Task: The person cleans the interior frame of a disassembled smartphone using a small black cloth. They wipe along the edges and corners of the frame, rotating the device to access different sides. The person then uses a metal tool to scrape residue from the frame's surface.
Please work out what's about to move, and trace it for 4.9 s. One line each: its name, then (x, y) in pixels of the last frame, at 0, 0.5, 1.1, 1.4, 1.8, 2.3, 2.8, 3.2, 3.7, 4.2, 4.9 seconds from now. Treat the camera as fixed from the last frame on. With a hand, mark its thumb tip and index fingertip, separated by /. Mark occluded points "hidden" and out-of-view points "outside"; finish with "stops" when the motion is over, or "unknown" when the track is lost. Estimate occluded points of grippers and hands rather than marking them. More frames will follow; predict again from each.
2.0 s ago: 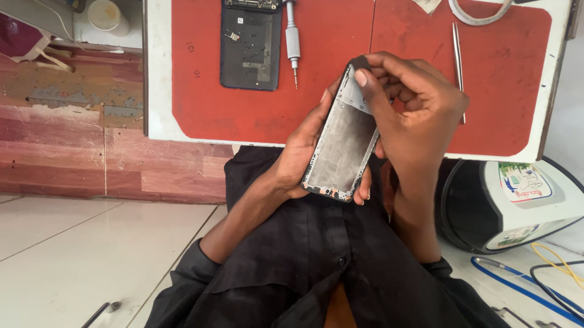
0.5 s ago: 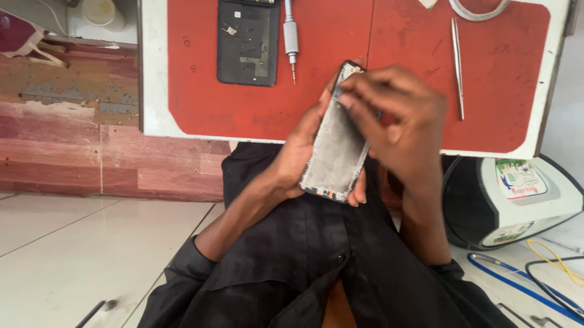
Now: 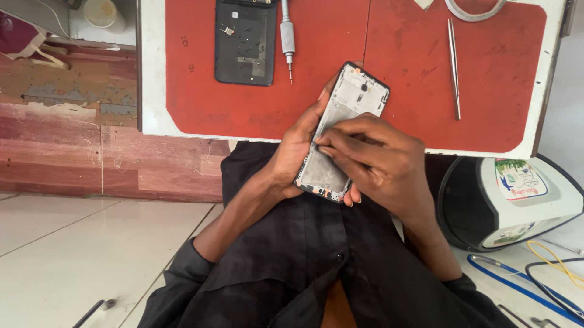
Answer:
silver smartphone inner frame: (342, 130) (342, 129) (352, 82) (341, 79) (341, 81) (342, 81) (338, 80) (339, 82) (342, 78) (341, 72) (340, 73)
small black cloth: (317, 144) (322, 132) (331, 89) (320, 77) (320, 78) (320, 80) (313, 94) (308, 108) (307, 120) (307, 121) (315, 118)
left hand: (322, 92)/(376, 105) (316, 92)/(365, 110) (322, 44)/(390, 46) (308, 44)/(345, 52) (308, 45)/(348, 53) (308, 46)/(344, 52) (306, 44)/(347, 50) (308, 48)/(350, 49) (310, 41)/(356, 44) (310, 36)/(361, 41) (310, 35)/(359, 37)
right hand: (326, 150)/(323, 135) (329, 142)/(329, 126) (335, 102)/(339, 84) (324, 86)/(332, 67) (324, 86)/(331, 69) (323, 87)/(330, 73) (316, 97)/(316, 85) (314, 111)/(313, 98) (314, 124)/(312, 111) (310, 126)/(310, 111) (318, 125)/(319, 110)

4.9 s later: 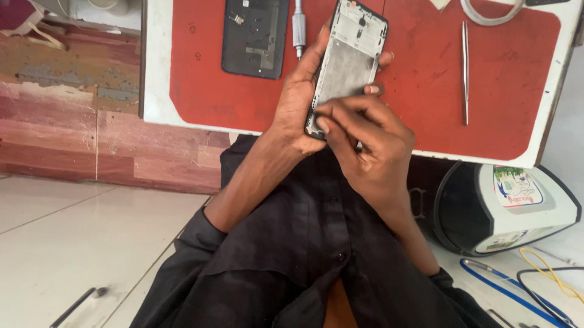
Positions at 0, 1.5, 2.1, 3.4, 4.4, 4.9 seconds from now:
small black cloth: (318, 115) (315, 112) (314, 121) (312, 130) (315, 125) (310, 136)
right hand: (321, 122)/(323, 107) (316, 120)/(320, 107) (316, 127)/(321, 111) (317, 130)/(318, 117) (319, 130)/(321, 116) (314, 137)/(314, 127)

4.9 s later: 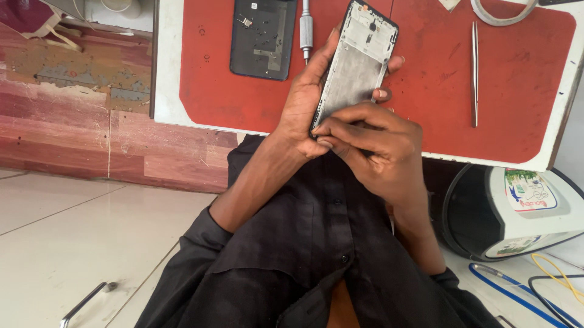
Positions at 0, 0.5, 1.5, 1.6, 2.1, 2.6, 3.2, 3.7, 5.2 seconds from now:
left hand: (325, 34)/(384, 36) (328, 38)/(382, 33) (327, 37)/(387, 38) (328, 37)/(386, 38) (326, 35)/(388, 40) (325, 39)/(379, 35) (330, 34)/(382, 36) (328, 40)/(365, 23) (323, 42)/(375, 42)
right hand: (321, 137)/(321, 127) (325, 134)/(323, 126) (326, 127)/(327, 122) (325, 128)/(327, 122) (323, 131)/(323, 127) (336, 125)/(321, 127) (333, 121)/(325, 123) (327, 123)/(323, 124) (337, 125)/(333, 129)

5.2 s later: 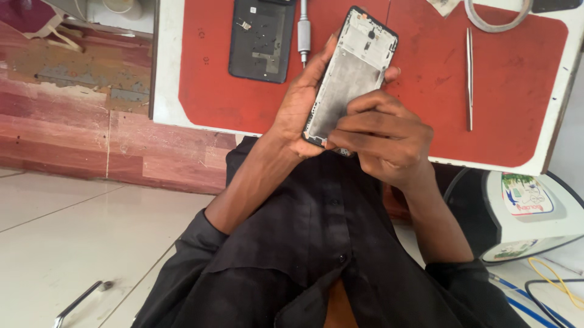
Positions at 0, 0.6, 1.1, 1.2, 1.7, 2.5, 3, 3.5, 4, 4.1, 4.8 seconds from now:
silver smartphone inner frame: (350, 80) (354, 80) (391, 68) (403, 66) (417, 78) (356, 101) (354, 101) (353, 99) (366, 100) (364, 99) (359, 101)
small black cloth: hidden hidden hidden hidden hidden (377, 30) (371, 32) (371, 32) (362, 41) (355, 43) (361, 43)
left hand: (322, 45)/(373, 47) (326, 43)/(379, 46) (337, 21)/(437, 18) (344, 5)/(465, 7) (343, 14)/(440, 21) (333, 59)/(361, 32) (335, 61)/(363, 34) (332, 61)/(361, 34) (336, 73)/(360, 30) (334, 73)/(359, 30) (329, 76)/(353, 40)
right hand: (335, 128)/(331, 132) (339, 131)/(335, 132) (526, 147)/(512, 151) (565, 159)/(538, 165) outside/(540, 165) (377, 44)/(392, 25) (374, 44)/(385, 33) (374, 43)/(383, 40) (360, 54)/(373, 40) (355, 56)/(368, 41) (357, 53)/(367, 36)

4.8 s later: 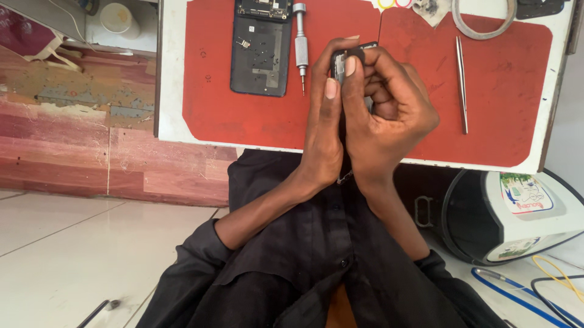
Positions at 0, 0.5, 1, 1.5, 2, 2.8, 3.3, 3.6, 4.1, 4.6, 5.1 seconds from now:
silver smartphone inner frame: (356, 109) (356, 111) (355, 111) (352, 114) (353, 115) (346, 108) (347, 105) (345, 105) stops
small black cloth: (355, 54) (345, 63) (343, 64) (337, 71) (342, 69) (315, 147) (323, 129) (319, 142) (318, 144) (319, 135) (311, 164)
left hand: (326, 87)/(347, 51) (323, 89)/(346, 53) (322, 91)/(350, 50) (323, 90)/(346, 52) (324, 81)/(354, 58) (314, 56)/(358, 39) (312, 54)/(357, 36) (311, 54)/(356, 39) (312, 53)/(358, 32) stops
right hand: (352, 63)/(360, 47) (346, 72)/(355, 56) (344, 72)/(353, 58) (339, 74)/(344, 62) (343, 73)/(351, 57) (320, 151)/(320, 138) (327, 134)/(333, 121) (324, 146)/(324, 133) (321, 149)/(322, 135) (321, 142)/(325, 127) (321, 166)/(320, 155)

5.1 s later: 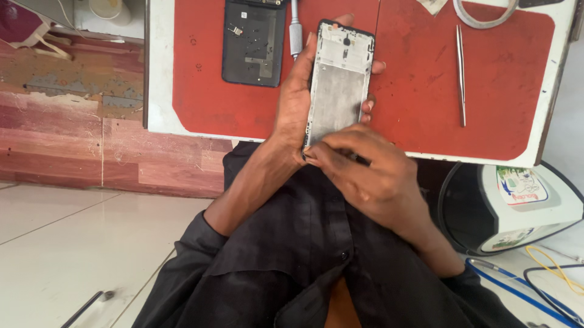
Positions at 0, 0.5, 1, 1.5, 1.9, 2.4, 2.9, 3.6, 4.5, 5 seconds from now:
silver smartphone inner frame: (339, 93) (341, 95) (341, 92) (343, 103) (341, 106) (341, 107) (340, 108) (339, 101) (340, 97) (340, 96)
small black cloth: (307, 156) (312, 145) (319, 134) (352, 76) (345, 37) (346, 34) (336, 57) (314, 123) (317, 120) (314, 131)
left hand: (306, 41)/(353, 23) (303, 41)/(348, 22) (302, 36)/(349, 17) (309, 42)/(358, 32) (316, 55)/(355, 47) (318, 54)/(360, 47) (320, 53)/(358, 44) (314, 44)/(363, 29) (313, 39)/(360, 23) (313, 39)/(361, 22)
right hand: (317, 158)/(316, 147) (320, 165)/(317, 155) (320, 144)/(316, 134) (357, 83)/(363, 64) (346, 46)/(358, 25) (347, 41)/(358, 25) (338, 61)/(341, 47) (319, 127)/(322, 113) (318, 127)/(322, 112) (318, 134)/(321, 121)

